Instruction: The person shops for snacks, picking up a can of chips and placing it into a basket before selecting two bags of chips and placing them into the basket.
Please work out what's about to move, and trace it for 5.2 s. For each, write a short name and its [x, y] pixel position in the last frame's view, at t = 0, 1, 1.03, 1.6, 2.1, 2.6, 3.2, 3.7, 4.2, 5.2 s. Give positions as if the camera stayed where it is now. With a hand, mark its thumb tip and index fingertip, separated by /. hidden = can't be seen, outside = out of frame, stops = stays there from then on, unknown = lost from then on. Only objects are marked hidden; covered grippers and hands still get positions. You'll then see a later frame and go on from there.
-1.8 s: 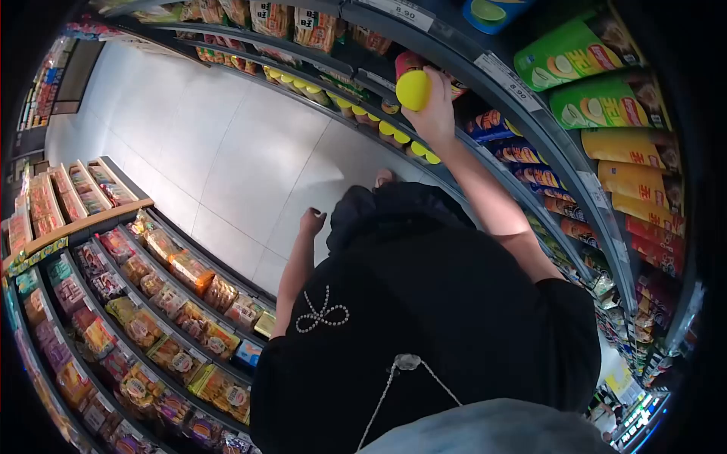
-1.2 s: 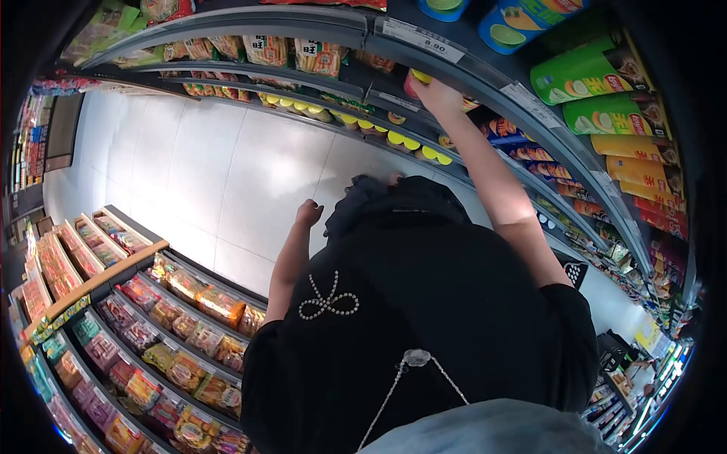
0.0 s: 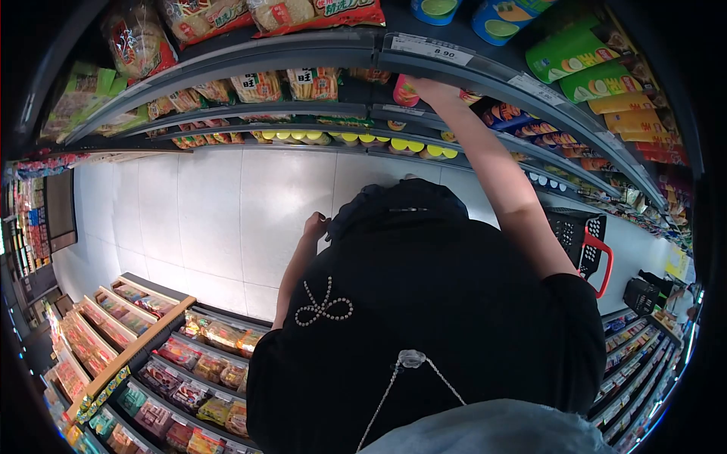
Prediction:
pink chip can with yellow lid: [407, 91] [421, 91] [421, 91] [421, 91] [421, 91] [421, 91] hidden hidden hidden hidden
black shopping basket with red handle: [575, 244] [575, 244] [575, 244] [575, 244] [575, 244] [581, 247] [578, 246] [584, 242] [593, 240] [606, 242]
left hand: [330, 220]/[322, 217] [353, 185]/[345, 180] [357, 184]/[349, 178] [418, 207]/[412, 199] [502, 250]/[500, 240] [535, 233]/[530, 225] [609, 266]/[615, 270] [612, 266]/[612, 263] [623, 264]/[624, 260] [643, 214]/[648, 203]
right hand: [402, 68]/[415, 50] [464, 224]/[481, 206] [467, 225]/[484, 207] [517, 282]/[525, 281] [536, 301]/[540, 299] [603, 289]/[614, 299] [603, 277]/[600, 280] [611, 277]/[611, 277] [620, 271]/[622, 272] [634, 268]/[633, 269]

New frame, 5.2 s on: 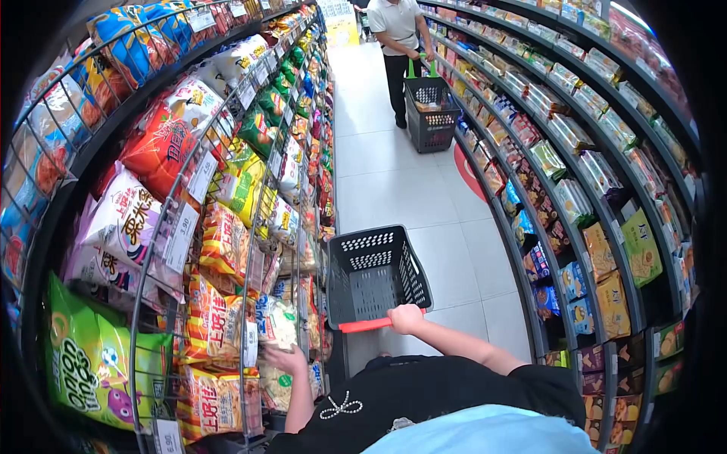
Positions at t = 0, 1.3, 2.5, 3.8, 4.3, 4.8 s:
black shopping basket with red handle: [375, 276] [369, 268] [367, 267] [371, 267] [371, 268] [367, 258]
left hand: [291, 344]/[266, 346] [264, 330]/[258, 336] [257, 335]/[242, 344] [252, 349]/[253, 350] [262, 330]/[262, 334] [369, 301]/[361, 282]
right hand: [393, 323]/[395, 319] [388, 300]/[394, 298] [389, 295]/[394, 292] [389, 296]/[392, 291] [388, 294]/[392, 290] [382, 283]/[387, 280]

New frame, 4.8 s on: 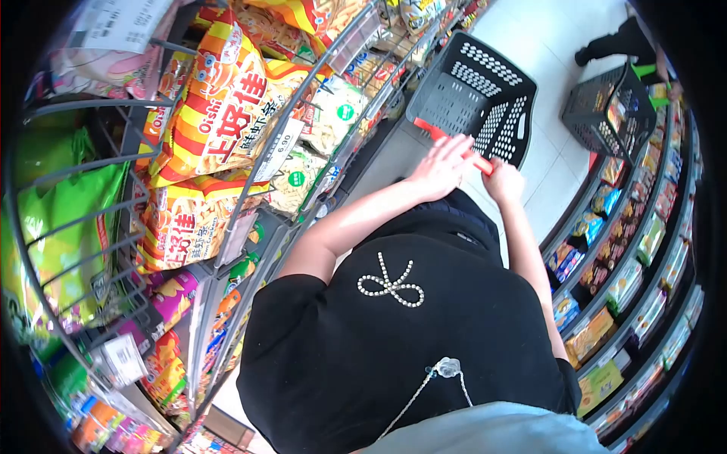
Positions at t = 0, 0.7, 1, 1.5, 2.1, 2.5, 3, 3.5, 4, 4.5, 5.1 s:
black shopping basket with red handle: [475, 102] [522, 82] [537, 67] [546, 34] [557, 0] outside outside outside hidden hidden hidden
left hand: [461, 178]/[473, 154] [502, 132]/[495, 129] [513, 106]/[506, 103] [531, 67]/[525, 65] [553, 25]/[548, 27] [563, 9]/[558, 10] outside outside outside unknown
right hand: [485, 168]/[491, 169] [506, 141]/[512, 141] [515, 116]/[523, 115] [535, 74]/[540, 76] [557, 34]/[563, 40] [567, 17]/[571, 21] [577, 2]/[578, 3] outside outside unknown

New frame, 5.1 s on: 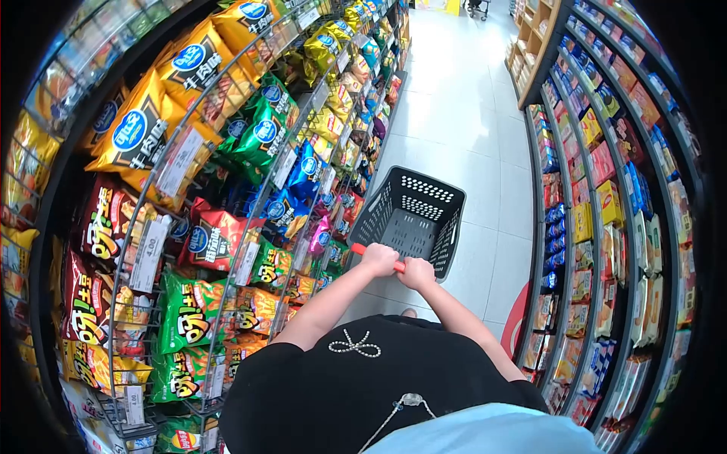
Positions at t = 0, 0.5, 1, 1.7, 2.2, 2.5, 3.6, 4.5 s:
black shopping basket with red handle: [409, 221] [425, 181] [424, 151] [435, 112] [452, 98] [456, 92] [456, 56] [462, 45]
left hand: [392, 268]/[388, 262] [413, 223]/[408, 218] [423, 198]/[420, 196] [432, 144]/[428, 143] [441, 119]/[437, 118] [444, 110]/[441, 110] [456, 72]/[453, 71] [462, 58]/[459, 57]
right hand: [400, 272]/[407, 269] [419, 225]/[425, 223] [431, 201]/[436, 200] [437, 148]/[441, 149] [445, 125]/[447, 126] [448, 115]/[451, 117] [459, 76]/[462, 77] [466, 60]/[467, 61]

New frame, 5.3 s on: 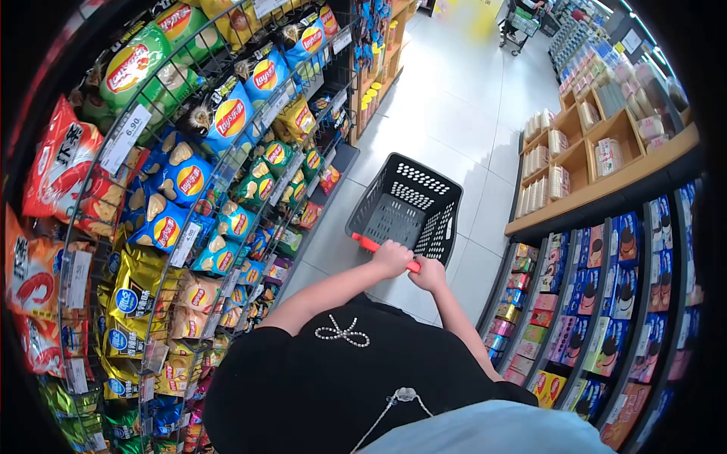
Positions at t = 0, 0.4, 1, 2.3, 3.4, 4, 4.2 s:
black shopping basket with red handle: [407, 211] [409, 187] [420, 182] [424, 174] [429, 143] [421, 128] [419, 124]
left hand: [407, 262]/[403, 260] [415, 233]/[413, 232] [417, 219]/[413, 220] [424, 223]/[421, 220] [357, 180]/[345, 167] [305, 116]/[286, 113] [301, 116]/[284, 112]
right hand: [412, 271]/[416, 267] [422, 244]/[425, 239] [424, 230]/[428, 227] [441, 227]/[443, 222] [453, 179]/[454, 176] [456, 165]/[457, 164] [457, 162]/[458, 160]

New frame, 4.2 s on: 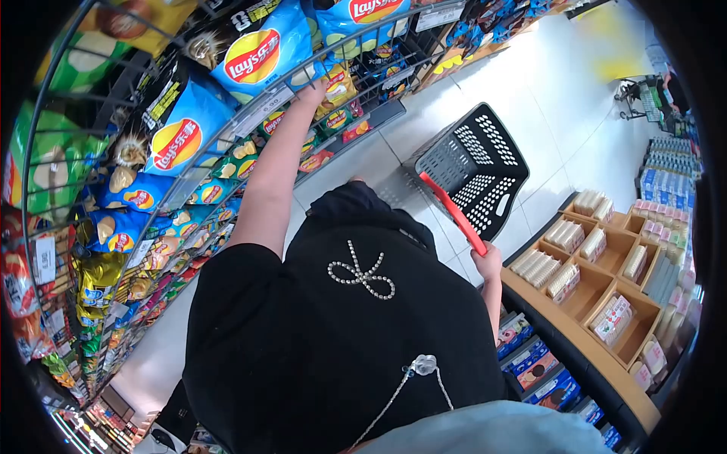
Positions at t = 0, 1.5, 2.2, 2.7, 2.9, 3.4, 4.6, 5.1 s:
black shopping basket with red handle: [471, 174] [493, 158] [492, 159] [492, 159] [491, 158] [489, 160] stops
left hand: [330, 83]/[310, 67] [318, 63]/[309, 59] [309, 69]/[300, 66] [317, 76]/[305, 65] [323, 66]/[311, 54] [318, 69]/[304, 61] [269, 135]/[253, 123] [272, 116]/[256, 105]
right hand: [474, 251]/[477, 248] [492, 227]/[494, 227] [492, 225]/[495, 224] [492, 224]/[495, 224] [492, 223]/[496, 223] [491, 229]/[501, 213] [460, 173]/[468, 160] [458, 172]/[466, 162]

